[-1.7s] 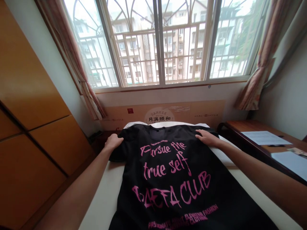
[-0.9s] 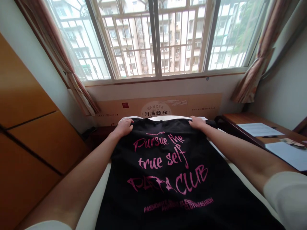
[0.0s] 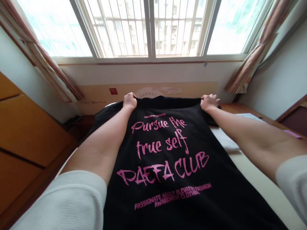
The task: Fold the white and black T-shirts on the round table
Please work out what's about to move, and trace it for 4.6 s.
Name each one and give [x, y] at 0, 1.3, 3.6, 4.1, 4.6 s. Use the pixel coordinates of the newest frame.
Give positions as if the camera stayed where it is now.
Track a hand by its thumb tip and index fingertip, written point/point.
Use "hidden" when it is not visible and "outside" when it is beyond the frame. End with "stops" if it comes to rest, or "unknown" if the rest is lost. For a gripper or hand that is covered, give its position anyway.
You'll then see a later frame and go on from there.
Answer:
black T-shirt with pink lettering: [164, 157] [162, 157] [159, 158] [159, 159] [160, 162]
left hand: [135, 100]/[136, 98] [141, 132]/[137, 124] [139, 133]/[136, 125] stops
right hand: [202, 99]/[202, 99] [181, 114]/[184, 110] unknown

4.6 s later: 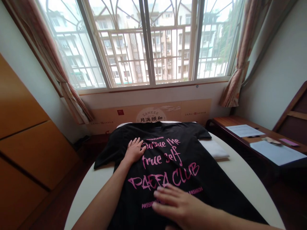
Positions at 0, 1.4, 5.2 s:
left hand: [145, 147]/[143, 141] [144, 147]/[141, 139] [112, 171]/[116, 164]
right hand: [167, 225]/[154, 197] outside/[155, 199] [212, 145]/[206, 142]

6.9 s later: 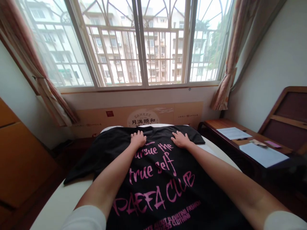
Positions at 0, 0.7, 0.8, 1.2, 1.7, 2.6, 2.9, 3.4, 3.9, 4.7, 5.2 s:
black T-shirt with pink lettering: [154, 179] [156, 182] [157, 182] [157, 179] [158, 180] [161, 179] [161, 179] [159, 181] [155, 182] [149, 185] [146, 186]
left hand: [146, 136]/[143, 132] [154, 158]/[153, 150] [154, 166]/[152, 155] [147, 167]/[147, 156] [149, 169]/[147, 156] [148, 170]/[147, 157] [149, 170]/[148, 157] [149, 171]/[148, 156] [149, 171]/[148, 157] [149, 168]/[147, 155] [149, 168]/[147, 155]
right hand: [171, 137]/[172, 133] [177, 136]/[183, 133] [178, 136]/[183, 133] [175, 140]/[174, 135] [193, 137]/[198, 137] unknown

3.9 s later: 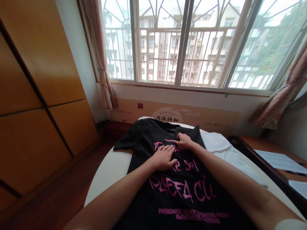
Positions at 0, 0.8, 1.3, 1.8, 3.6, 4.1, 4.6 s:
black T-shirt with pink lettering: [177, 174] [177, 173] [176, 172] [176, 172] [173, 169] [167, 170] [172, 169]
left hand: [178, 161]/[176, 149] [178, 159]/[176, 147] [178, 158]/[176, 147] [178, 158]/[176, 148] [203, 141]/[201, 136] [202, 139]/[200, 135] [201, 139]/[192, 130]
right hand: [174, 141]/[177, 139] outside unknown

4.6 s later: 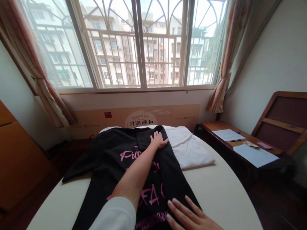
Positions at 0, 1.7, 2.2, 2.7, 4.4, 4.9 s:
black T-shirt with pink lettering: [140, 180] [136, 182] [136, 183] [149, 180] [157, 182] [158, 184]
left hand: [168, 139]/[160, 132] [103, 137]/[95, 138] [106, 138]/[103, 140] [148, 120]/[147, 120] [150, 150]/[145, 146] [132, 137]/[131, 136]
right hand: outside/[168, 220] outside/[165, 224] outside/[165, 225] outside/[167, 222] [162, 134]/[164, 133] [162, 135]/[162, 129]

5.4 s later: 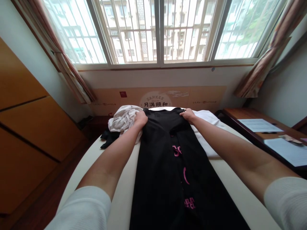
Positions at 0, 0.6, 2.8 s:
right hand: [178, 115]/[180, 109] [180, 113]/[181, 109] [173, 138]/[168, 128]

